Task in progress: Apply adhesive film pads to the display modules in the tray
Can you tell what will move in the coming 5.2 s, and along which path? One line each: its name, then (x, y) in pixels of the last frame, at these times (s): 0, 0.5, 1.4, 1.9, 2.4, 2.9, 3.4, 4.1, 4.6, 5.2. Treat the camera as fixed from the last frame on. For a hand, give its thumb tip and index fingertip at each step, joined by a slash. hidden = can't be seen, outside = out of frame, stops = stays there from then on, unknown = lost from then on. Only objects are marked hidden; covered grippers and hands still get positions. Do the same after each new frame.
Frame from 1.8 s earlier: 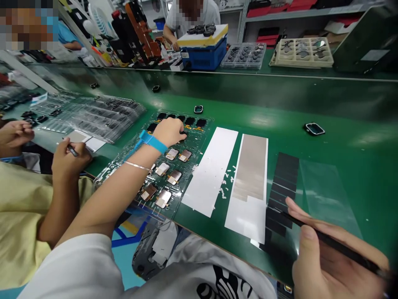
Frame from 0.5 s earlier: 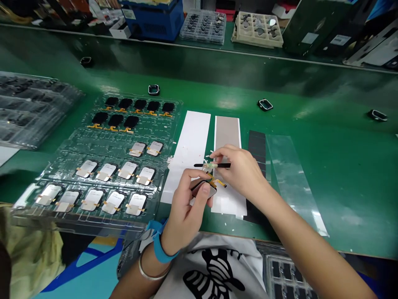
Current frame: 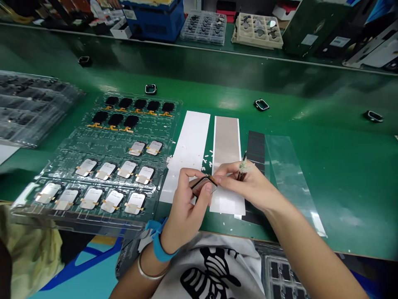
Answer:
black tweezers with taped grip: (243, 167) (240, 172) (266, 171) (265, 173) (297, 197) (292, 201) (305, 204) (303, 212) (303, 212) (337, 238)
display module with orange flex cable: (203, 186) (205, 184) (226, 204) (228, 204) (224, 191) (225, 190) (219, 190) (239, 203) (239, 205) (237, 196)
small beige adhesive film pad: hidden hidden hidden (224, 179) (234, 183) (228, 189) (221, 188) hidden hidden hidden
left hand: (209, 183)/(204, 181) (207, 181)/(206, 181) (230, 207)/(233, 208) (230, 208)/(233, 206) (224, 184)/(225, 181) (223, 184)/(227, 183) (226, 184)/(220, 184) (244, 203)/(245, 205) (247, 206)/(246, 206) (241, 196)/(255, 170)
right hand: (209, 180)/(212, 189) (209, 178)/(211, 184) (249, 169)/(249, 171) (245, 168)/(250, 172) (266, 188)/(282, 192) (256, 192)/(272, 194) (270, 190)/(286, 195) (268, 208)/(276, 205) (270, 205)/(279, 205) (271, 212)/(304, 220)

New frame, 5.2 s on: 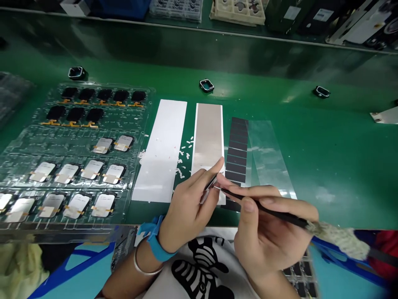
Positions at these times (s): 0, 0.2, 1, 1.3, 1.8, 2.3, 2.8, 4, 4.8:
black tweezers with taped grip: (298, 222) (287, 215) (282, 212) (281, 216) (286, 210) (276, 198) (269, 190) (202, 220) (215, 152)
display module with orange flex cable: (210, 187) (209, 183) (210, 181) (211, 181) (209, 181) (57, 139) hidden (79, 142) (79, 142)
display module with orange flex cable: (95, 115) (95, 115) (95, 115) (95, 115) (95, 115) (95, 115) (89, 112) (184, 180) (173, 177)
left hand: (215, 186)/(227, 158) (215, 185)/(224, 155) (212, 183)/(221, 152) (212, 183)/(222, 154) (214, 184)/(224, 159) (56, 134)/(68, 131) (93, 112)/(89, 112) (188, 178)/(194, 174) (181, 173)/(179, 174)
right hand: (241, 201)/(267, 206) (237, 195)/(260, 200) (232, 193)/(255, 198) (231, 194)/(253, 199) (244, 190)/(266, 196) unknown

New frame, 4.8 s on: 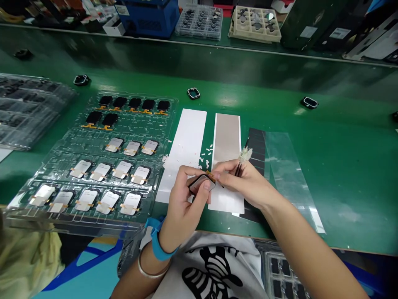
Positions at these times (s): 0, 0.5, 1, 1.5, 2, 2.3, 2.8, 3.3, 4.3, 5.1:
black tweezers with taped grip: (243, 162) (245, 165) (241, 170) (262, 167) (260, 166) (257, 167) (270, 168) (296, 194) (293, 195) (324, 200)
display module with orange flex cable: (200, 183) (203, 181) (201, 182) (228, 206) (229, 205) (229, 205) (226, 200) (225, 186) (226, 187) (238, 194)
small beige adhesive film pad: hidden hidden hidden hidden hidden (218, 174) (222, 176) (230, 186) (229, 187) hidden
left hand: (207, 179)/(205, 180) (204, 180)/(206, 181) (207, 178)/(203, 179) (229, 210)/(234, 209) (229, 208)/(233, 211) (229, 211)/(234, 212) (229, 203)/(233, 200) (223, 182)/(225, 176) (224, 178)/(228, 182) (243, 194)/(244, 195)
right hand: (209, 176)/(212, 187) (207, 177)/(207, 184) (209, 175)/(209, 180) (236, 168)/(240, 168) (234, 166)/(239, 168) (232, 167)/(236, 170) (243, 166)/(248, 169) (263, 186)/(274, 189) (259, 187)/(271, 189) (285, 192)/(295, 193)

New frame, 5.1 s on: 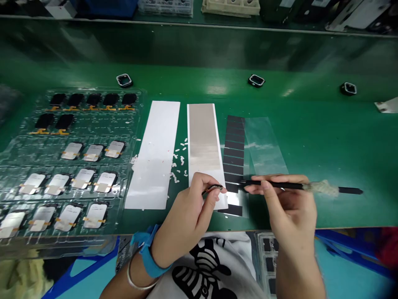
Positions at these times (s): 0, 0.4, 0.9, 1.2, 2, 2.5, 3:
black tweezers with taped grip: (298, 186) (282, 201) (279, 201) (280, 200) (291, 223) (285, 218) (283, 221)
display module with orange flex cable: (213, 190) (213, 197) (215, 196) (215, 196) (204, 189) (205, 187) (206, 185)
left hand: (216, 190)/(219, 190) (221, 196)/(221, 196) (222, 197)/(221, 195) (221, 197)/(223, 197) (213, 192)/(219, 159) (210, 193)/(217, 158) (209, 190)/(216, 157)
right hand: (261, 181)/(271, 181) (248, 201)/(251, 196) (247, 200)/(251, 196) (249, 198)/(253, 195) (235, 202)/(254, 207) (234, 199)/(251, 202) (232, 200)/(252, 205)

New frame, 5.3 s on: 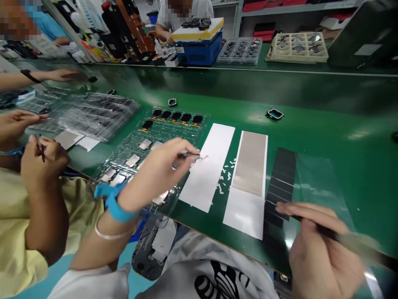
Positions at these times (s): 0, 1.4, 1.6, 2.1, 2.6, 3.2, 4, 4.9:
black tweezers with taped grip: (333, 235) (235, 168) (242, 171) (286, 190) (282, 206) (329, 196) (328, 200) (331, 230)
display module with orange flex cable: (188, 154) (248, 220) (242, 212) (234, 195) (235, 194) (250, 206) (255, 205) (246, 201)
small beige adhesive film pad: hidden hidden hidden hidden hidden hidden (269, 191) (254, 200)
left hand: (193, 156)/(196, 153) (253, 224)/(255, 229) (246, 211)/(247, 212) (237, 195)/(234, 194) (235, 193)/(235, 193) (251, 212)/(254, 211) (254, 212)/(258, 208) (248, 201)/(244, 196)
right hand: (295, 217)/(283, 212) (233, 172)/(232, 177) (235, 174)/(231, 175) (242, 192)/(242, 199) (239, 192)/(239, 197) (299, 184)/(281, 190) (302, 192)/(309, 196) (291, 209)/(306, 216)

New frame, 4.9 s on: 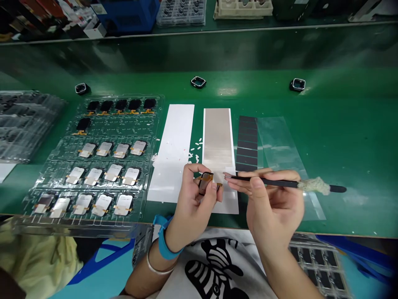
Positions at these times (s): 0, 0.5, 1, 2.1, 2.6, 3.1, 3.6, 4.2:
black tweezers with taped grip: (286, 184) (276, 187) (276, 187) (316, 194) (295, 199) (296, 197) (347, 228) (297, 213)
display module with orange flex cable: (207, 183) (210, 182) (210, 182) (222, 190) (232, 192) (231, 192) (221, 188) (214, 180)
small beige adhesive film pad: (219, 177) (213, 182) (213, 183) hidden hidden hidden hidden hidden
left hand: (215, 180)/(211, 176) (206, 177)/(210, 174) (207, 178)/(212, 175) (228, 190)/(225, 186) (238, 194)/(236, 193) (238, 194)/(238, 192) (228, 190)/(238, 176) (218, 186)/(224, 153)
right hand: (252, 175)/(265, 178) (244, 180)/(256, 181) (243, 180)/(256, 180) (271, 189)/(284, 188) (261, 200)/(267, 196) (264, 197)/(271, 195) (273, 205)/(304, 213) (242, 192)/(261, 196)

